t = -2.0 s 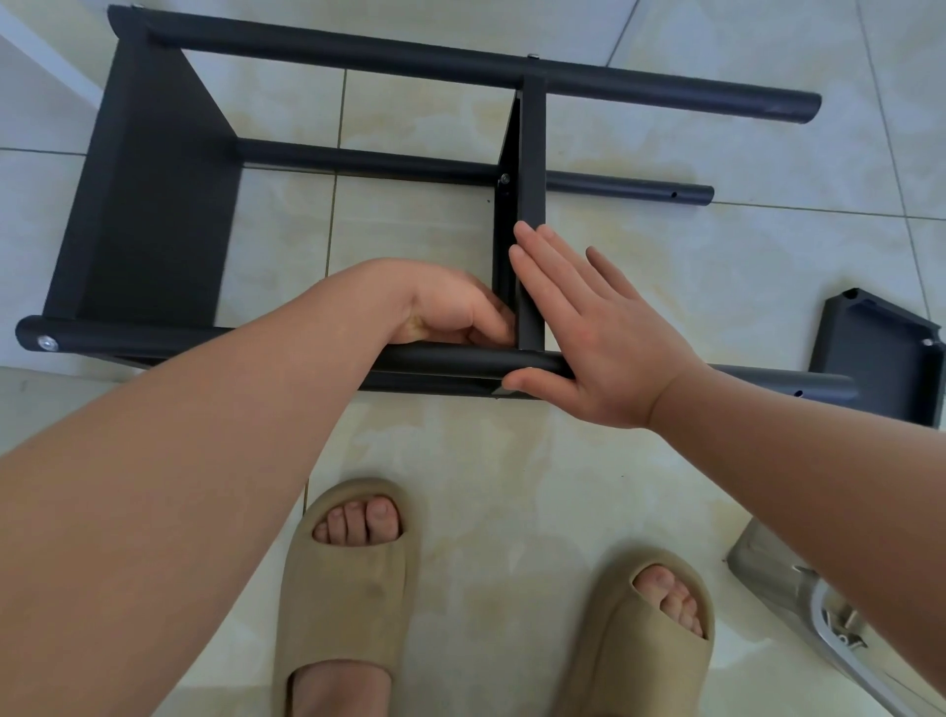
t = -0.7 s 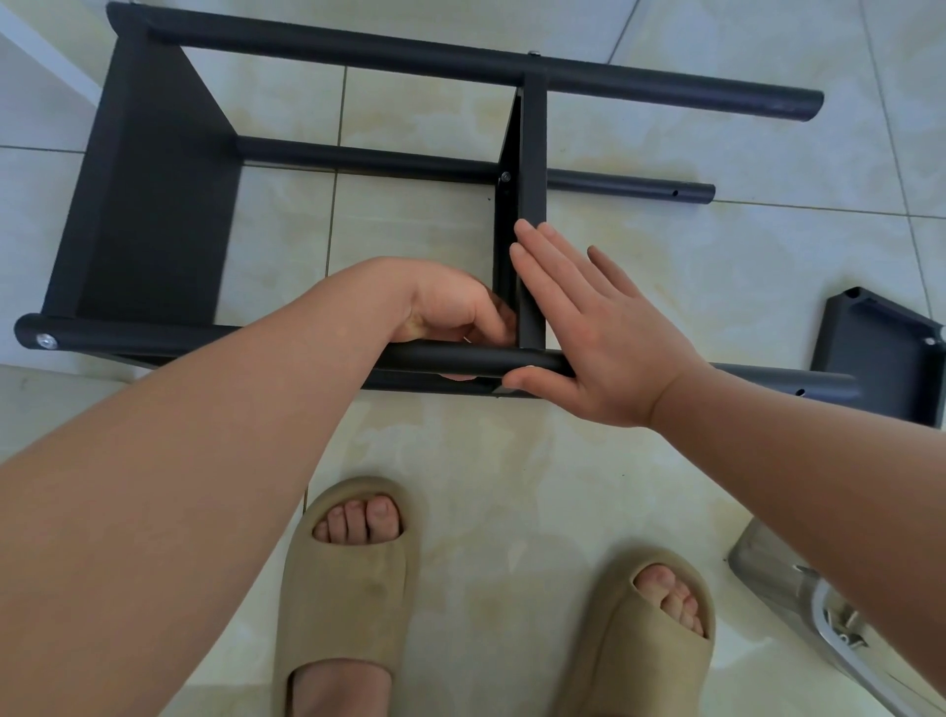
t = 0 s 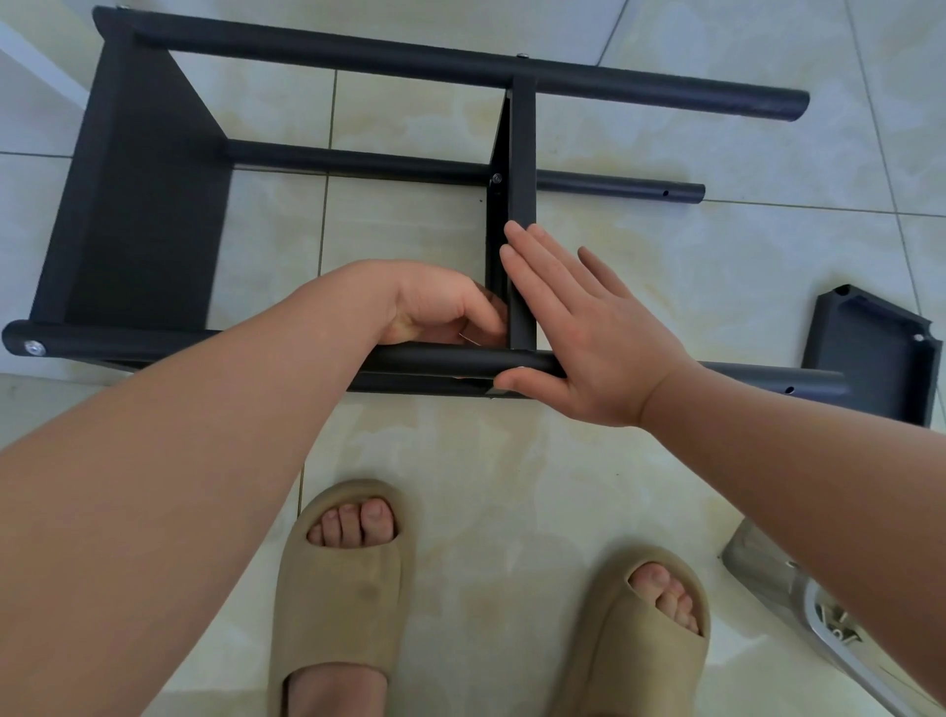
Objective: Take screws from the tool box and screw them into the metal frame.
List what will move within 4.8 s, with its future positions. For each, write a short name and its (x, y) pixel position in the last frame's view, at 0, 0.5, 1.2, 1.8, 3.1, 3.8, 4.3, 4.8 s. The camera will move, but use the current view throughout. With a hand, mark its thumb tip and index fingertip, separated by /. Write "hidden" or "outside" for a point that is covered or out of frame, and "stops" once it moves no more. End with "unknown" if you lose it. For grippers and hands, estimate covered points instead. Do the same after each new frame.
left hand: (498, 347)/(523, 355) (495, 353)/(515, 352) (499, 351)/(513, 355) (502, 352)/(514, 360) (487, 352)/(505, 355) (490, 352)/(513, 358) (492, 350)/(518, 346) (489, 349)/(501, 347)

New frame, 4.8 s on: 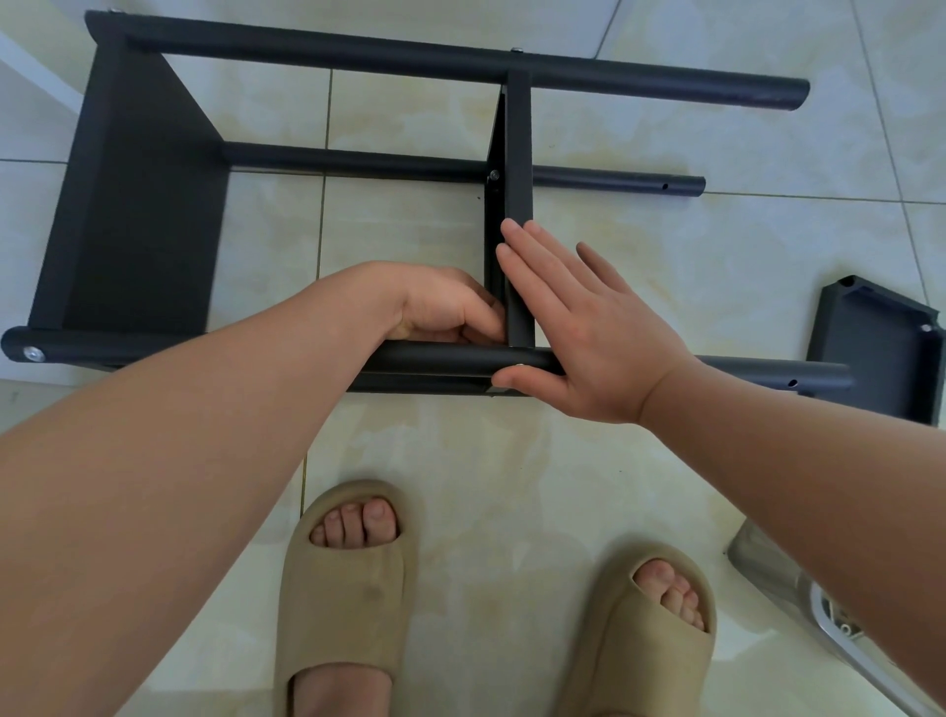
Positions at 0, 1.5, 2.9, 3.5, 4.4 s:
left hand: (489, 347)/(500, 345) (497, 351)/(513, 358) (507, 343)/(515, 360) (495, 348)/(521, 348) (507, 342)/(516, 361)

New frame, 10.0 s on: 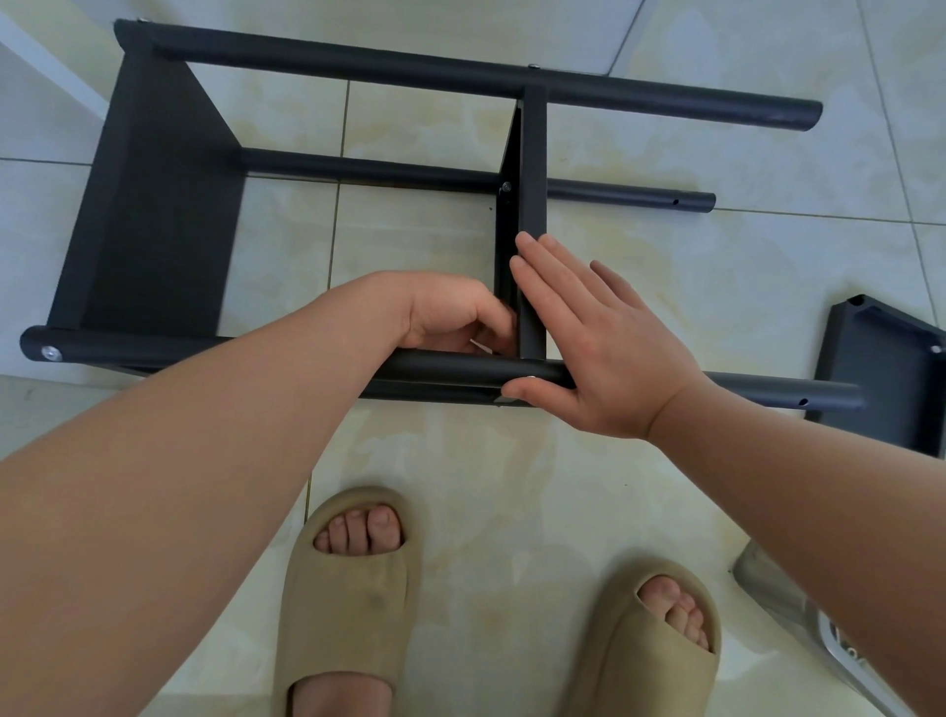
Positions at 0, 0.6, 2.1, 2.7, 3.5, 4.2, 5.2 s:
black metal shelf frame: (519, 222) (519, 222) (519, 222) (528, 265) (598, 149) outside outside
left hand: (509, 349)/(529, 363) (508, 359)/(524, 369) (505, 365)/(530, 366) (612, 157)/(641, 82) outside unknown
right hand: (504, 376)/(523, 258) (502, 375)/(524, 259) (504, 375)/(522, 261) (617, 393)/(620, 350) (797, 341)/(781, 311) unknown

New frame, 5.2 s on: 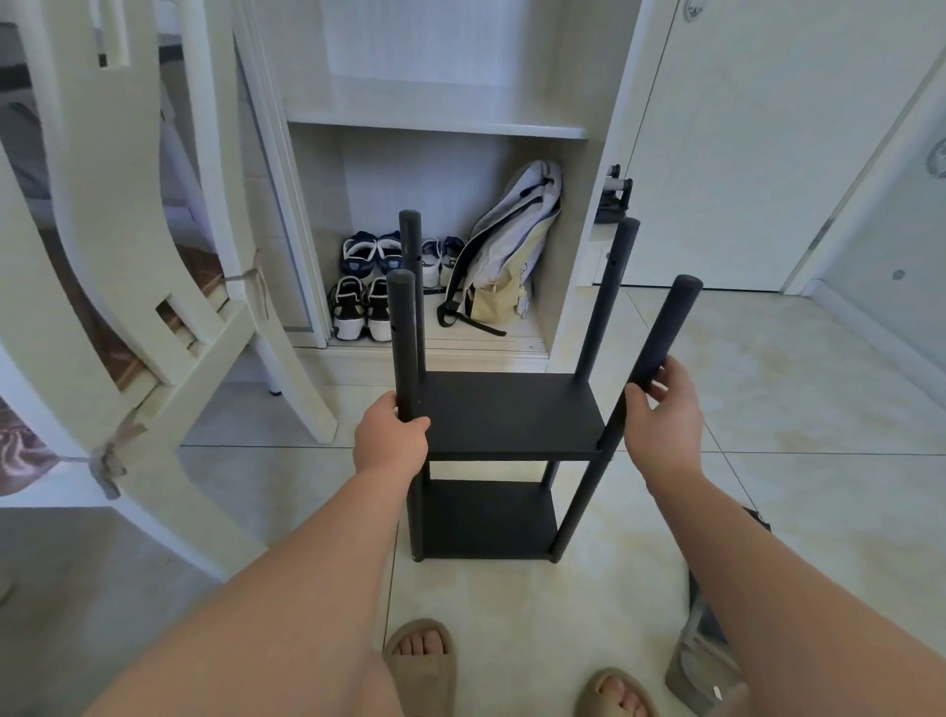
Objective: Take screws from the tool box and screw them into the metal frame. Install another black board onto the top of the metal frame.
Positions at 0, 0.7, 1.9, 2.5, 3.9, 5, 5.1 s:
black shelf board: (707, 603) (707, 603) (731, 566) (808, 500) (540, 159) (529, 234) (529, 239)
left hand: (421, 414)/(410, 401) (532, 516)/(501, 510) (710, 580)/(693, 587) (735, 491)/(736, 501) (414, 161)/(428, 152) (393, 216)/(404, 232) (394, 223)/(408, 243)
right hand: (638, 386)/(651, 353) (692, 457)/(701, 427) (754, 589)/(775, 586) (853, 515)/(844, 518) (677, 174)/(732, 165) (666, 249)/(666, 244) (664, 248)/(665, 243)

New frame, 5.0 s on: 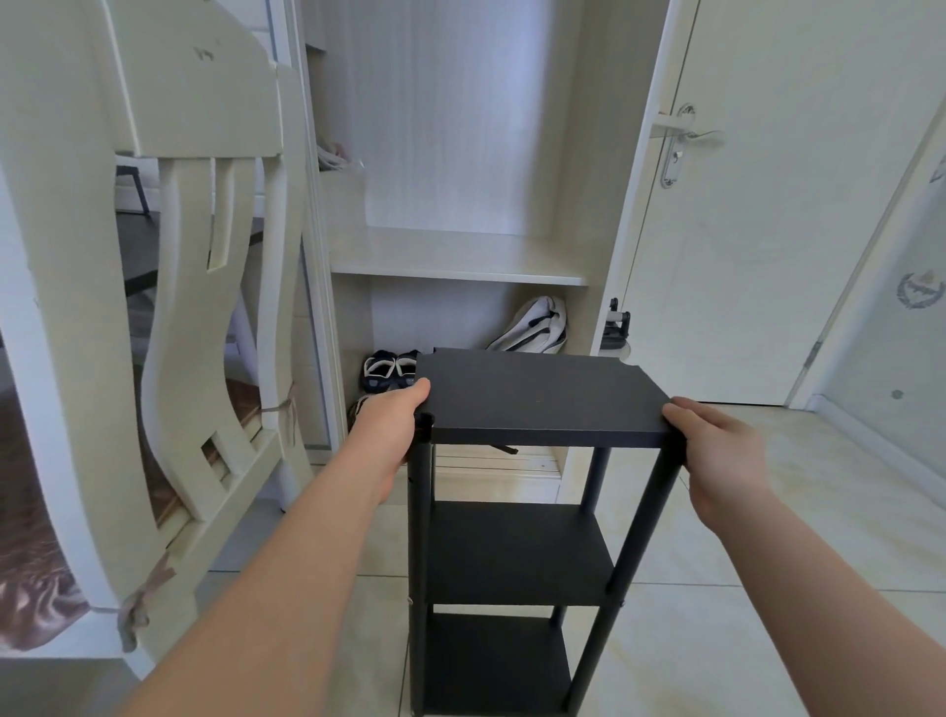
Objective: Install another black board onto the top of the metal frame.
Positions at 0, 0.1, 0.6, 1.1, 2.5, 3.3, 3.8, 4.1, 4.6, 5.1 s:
black metal shelf frame: (514, 553) (514, 553) (514, 553) (514, 553) (518, 559) (542, 583) (518, 582) (508, 580) (496, 574) (497, 573)
black shelf board: (544, 396) (544, 401) (539, 403) (539, 399) (542, 416) (546, 422) (528, 415) (516, 416) (500, 412) (498, 414)
left hand: (427, 382)/(434, 393) (426, 387)/(437, 402) (428, 383)/(439, 395) (431, 383)/(440, 395) (436, 408)/(434, 434) (550, 458)/(537, 463) (510, 445)/(508, 454) (497, 458)/(493, 467) (474, 447)/(460, 451) (469, 453)/(450, 446)
right hand: (666, 410)/(665, 403) (664, 409)/(665, 401) (656, 418)/(655, 408) (659, 412)/(654, 412) (654, 427)/(666, 446) (640, 461)/(633, 466) (663, 420)/(668, 468) (602, 443)/(592, 465) (582, 444)/(572, 462) (581, 451)/(579, 462)

